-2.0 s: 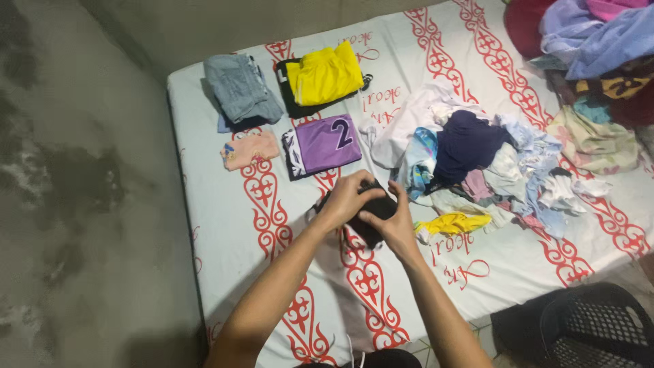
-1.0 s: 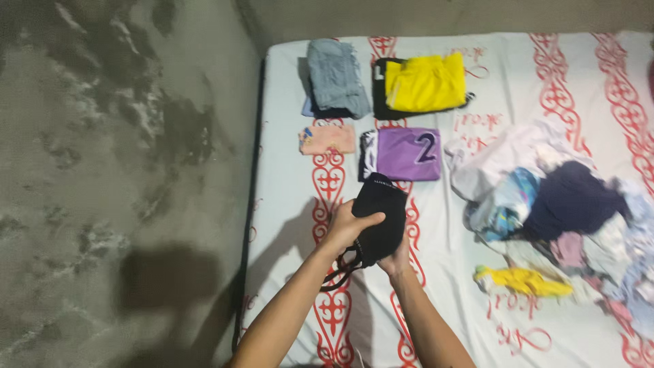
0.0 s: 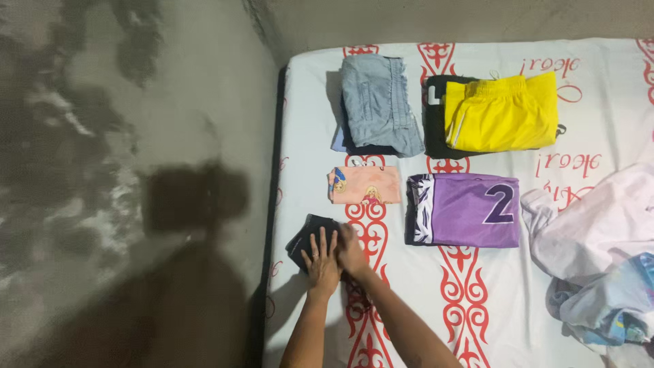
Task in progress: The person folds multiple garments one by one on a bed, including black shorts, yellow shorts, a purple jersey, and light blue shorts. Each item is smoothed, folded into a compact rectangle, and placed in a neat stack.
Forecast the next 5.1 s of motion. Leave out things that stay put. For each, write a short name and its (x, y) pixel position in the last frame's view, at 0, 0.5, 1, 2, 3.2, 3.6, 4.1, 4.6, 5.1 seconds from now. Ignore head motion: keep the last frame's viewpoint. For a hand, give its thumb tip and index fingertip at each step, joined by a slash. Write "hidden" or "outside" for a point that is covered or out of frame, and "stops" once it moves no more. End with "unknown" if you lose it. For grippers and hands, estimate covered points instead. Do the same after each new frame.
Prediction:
black cloth face mask bundle with straps: (315, 241) (313, 250) (325, 270) stops
light blue patterned shorts: (618, 302) (618, 302) (609, 299) outside outside outside outside outside outside
left hand: (342, 267)/(334, 231) (361, 255)/(353, 231) (565, 365)/(590, 342) outside outside (448, 341)/(431, 325) outside (458, 365)/(464, 350) outside
right hand: (337, 246)/(340, 223) (459, 282)/(470, 275) (602, 327)/(601, 331) outside outside outside outside outside outside

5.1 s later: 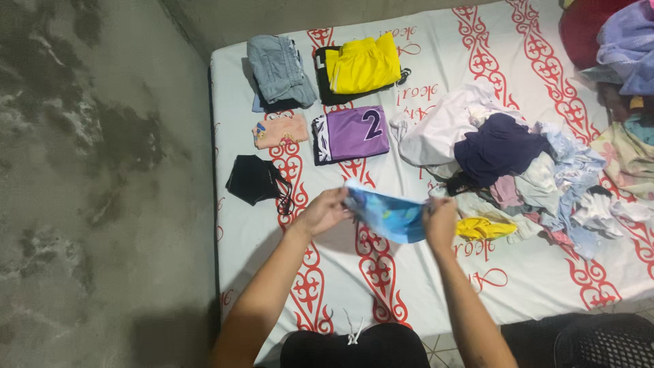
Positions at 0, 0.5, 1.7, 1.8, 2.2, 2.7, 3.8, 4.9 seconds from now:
light blue patterned shorts: (388, 215) (355, 206) (367, 206) (368, 198) (370, 181) (371, 183) (358, 169) (350, 185)
left hand: (343, 189)/(356, 196) (324, 175)/(336, 181) (309, 196)/(316, 191) (311, 190)/(316, 185) (311, 174)/(305, 161) (313, 178)/(300, 172) (341, 160)/(340, 150) (334, 188)/(330, 187)
right hand: (424, 210)/(428, 203) (395, 213)/(381, 218) (418, 217)/(414, 208) (423, 209)/(425, 204) (440, 188)/(440, 183) (446, 177)/(446, 173) (390, 168)/(385, 160) (370, 191)/(374, 189)

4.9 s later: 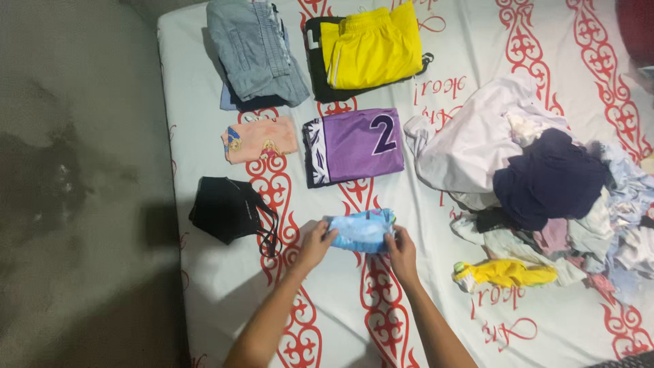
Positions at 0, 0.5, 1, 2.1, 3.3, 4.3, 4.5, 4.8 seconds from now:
light blue patterned shorts: (361, 231) (360, 223) (293, 191) (305, 205) stops
navy garment with white stripes: (550, 179) (550, 179) (550, 179) (543, 185) (477, 289) (439, 314) (436, 319) (451, 280)
left hand: (338, 231)/(331, 226) (351, 220)/(334, 211) (291, 166)/(282, 145) (452, 244)/(456, 227) (476, 341)/(511, 320) (419, 256)/(402, 254) (434, 265)/(434, 268) (425, 267)/(432, 266)
right hand: (386, 236)/(388, 228) (365, 223)/(384, 212) (306, 215)/(317, 207) (509, 236)/(527, 212) (534, 287)/(516, 273) (510, 336)/(503, 298) (484, 339)/(481, 310) (538, 306)/(539, 286)

